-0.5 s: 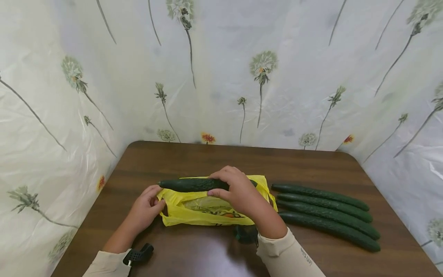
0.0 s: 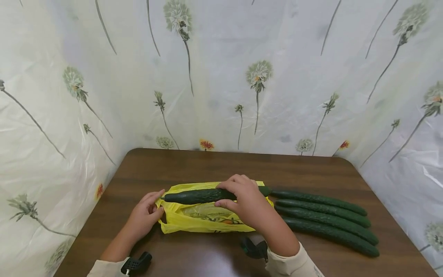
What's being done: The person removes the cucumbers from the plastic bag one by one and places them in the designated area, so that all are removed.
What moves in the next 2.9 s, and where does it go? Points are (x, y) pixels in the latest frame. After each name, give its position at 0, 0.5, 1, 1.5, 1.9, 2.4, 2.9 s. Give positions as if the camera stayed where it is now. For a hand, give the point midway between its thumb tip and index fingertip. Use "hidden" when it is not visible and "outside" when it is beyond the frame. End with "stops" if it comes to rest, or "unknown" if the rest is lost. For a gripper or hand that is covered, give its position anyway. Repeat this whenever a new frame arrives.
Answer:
dark green cucumber: (217, 195) (239, 198) (257, 203) (278, 213) (293, 219) (314, 230) (330, 243)
right hand: (225, 196) (244, 199) (258, 202) (275, 211) (288, 217) (308, 227) (320, 237)

